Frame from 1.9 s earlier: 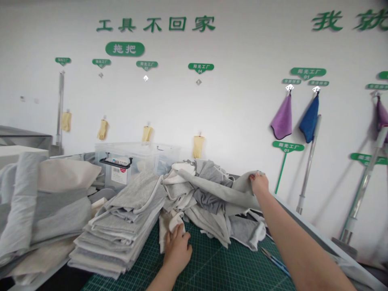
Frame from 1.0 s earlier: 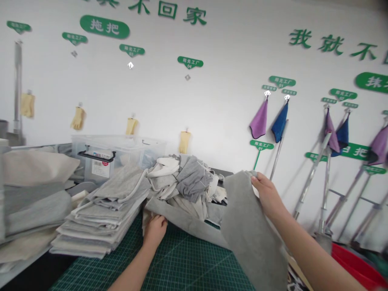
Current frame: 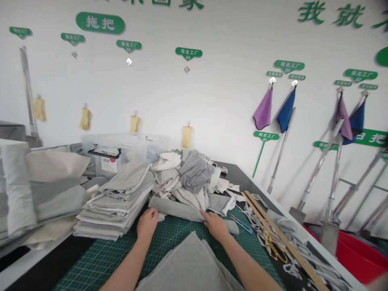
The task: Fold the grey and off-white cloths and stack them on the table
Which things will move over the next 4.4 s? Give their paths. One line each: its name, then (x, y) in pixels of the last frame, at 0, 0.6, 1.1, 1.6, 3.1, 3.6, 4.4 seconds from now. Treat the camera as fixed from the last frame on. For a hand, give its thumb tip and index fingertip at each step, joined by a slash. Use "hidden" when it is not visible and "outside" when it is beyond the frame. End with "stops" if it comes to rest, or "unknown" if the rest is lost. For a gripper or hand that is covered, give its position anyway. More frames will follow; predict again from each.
large grey cloth: (191, 268) (191, 268) (191, 268) outside outside outside outside
narrow grey fabric strip: (193, 213) (224, 178) (234, 206) stops
left hand: (156, 212)/(158, 215) (156, 211)/(158, 214) (157, 211)/(158, 216) (162, 220)/(164, 222) (162, 264)/(163, 266) outside/(59, 290) outside
right hand: (207, 225)/(202, 211) (240, 181)/(237, 174) (222, 208)/(226, 204) outside/(230, 268) (235, 290)/(230, 279) outside outside

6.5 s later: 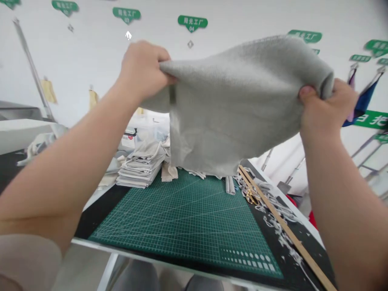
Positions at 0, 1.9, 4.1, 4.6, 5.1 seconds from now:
large grey cloth: (236, 109) hidden (196, 223) (192, 233) (194, 235)

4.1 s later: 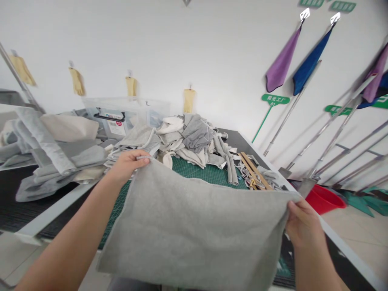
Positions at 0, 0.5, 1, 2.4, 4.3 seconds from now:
large grey cloth: (194, 230) (191, 229) (193, 229) (201, 222) (193, 221)
left hand: (149, 161)/(149, 160) (165, 176)/(163, 177) (163, 170)/(161, 172) (161, 190)/(162, 184) (147, 227)/(146, 229)
right hand: (284, 201)/(284, 194) (238, 195)/(239, 196) (242, 191)/(243, 195) unknown

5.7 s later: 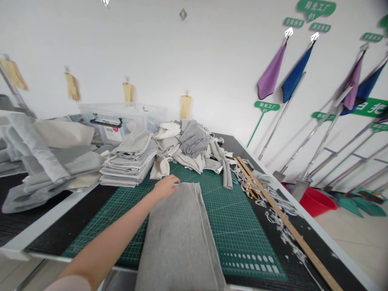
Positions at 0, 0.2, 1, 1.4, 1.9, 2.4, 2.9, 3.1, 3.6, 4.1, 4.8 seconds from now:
large grey cloth: (180, 238) (177, 230) (186, 227) (185, 211) (183, 210) (183, 213) (183, 213) (185, 212) (182, 215) stops
left hand: (175, 187)/(179, 183) (161, 256)/(178, 237) (147, 243)/(161, 230) (170, 191)/(170, 181) (164, 197)/(162, 196) (158, 231)/(166, 213) (162, 226)/(168, 215) (165, 217)/(175, 205) (157, 220)/(159, 215) (187, 241)/(189, 219) (147, 215)/(150, 212)

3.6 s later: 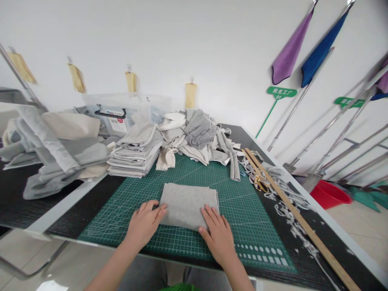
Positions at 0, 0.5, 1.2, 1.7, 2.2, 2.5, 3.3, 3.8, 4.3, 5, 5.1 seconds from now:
large grey cloth: (189, 206) (189, 207) (189, 207) (189, 205) (195, 211) (218, 233) (202, 225) stops
left hand: (164, 211)/(166, 206) (195, 232)/(196, 211) (155, 205)/(157, 202) (173, 216)/(174, 205) (201, 237)/(204, 237) (209, 269)/(223, 258) (202, 249)/(206, 231) (178, 191)/(178, 186) (173, 194)/(174, 191) stops
right hand: (201, 228)/(202, 209) (189, 238)/(190, 214) (194, 239)/(196, 215) (192, 235)/(195, 211) (247, 226)/(234, 212) (268, 250)/(241, 238) (235, 215)/(232, 209) (233, 203)/(231, 198) (235, 201)/(233, 199) (236, 206)/(234, 202) (237, 204)/(235, 202)

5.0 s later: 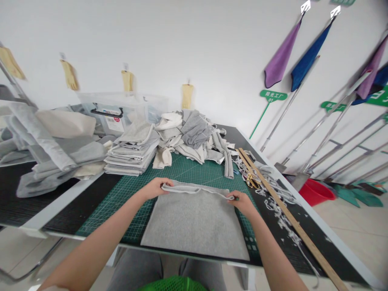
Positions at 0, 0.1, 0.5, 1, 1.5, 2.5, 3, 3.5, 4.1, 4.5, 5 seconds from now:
large grey cloth: (196, 220) (196, 220) (197, 214) (196, 213) (194, 219) (212, 218) (212, 217) (215, 217) (196, 212) (210, 214) (210, 216)
left hand: (169, 192)/(173, 188) (169, 190)/(172, 187) (172, 178)/(169, 183) (170, 188)/(161, 189) (165, 199)/(162, 186) (223, 204)/(226, 179) (230, 258)/(237, 231) (211, 216)/(213, 216) (169, 197)/(168, 192) (203, 220)/(206, 206) (215, 247)/(227, 232)
right hand: (229, 201)/(227, 197) (229, 199)/(228, 197) (229, 188)/(228, 193) (228, 199)/(231, 198) (230, 213)/(234, 199) (227, 207)/(229, 196) (227, 207)/(229, 198) (235, 203)/(229, 198) (227, 212)/(231, 199) (228, 210)/(228, 200) (231, 206)/(229, 201)

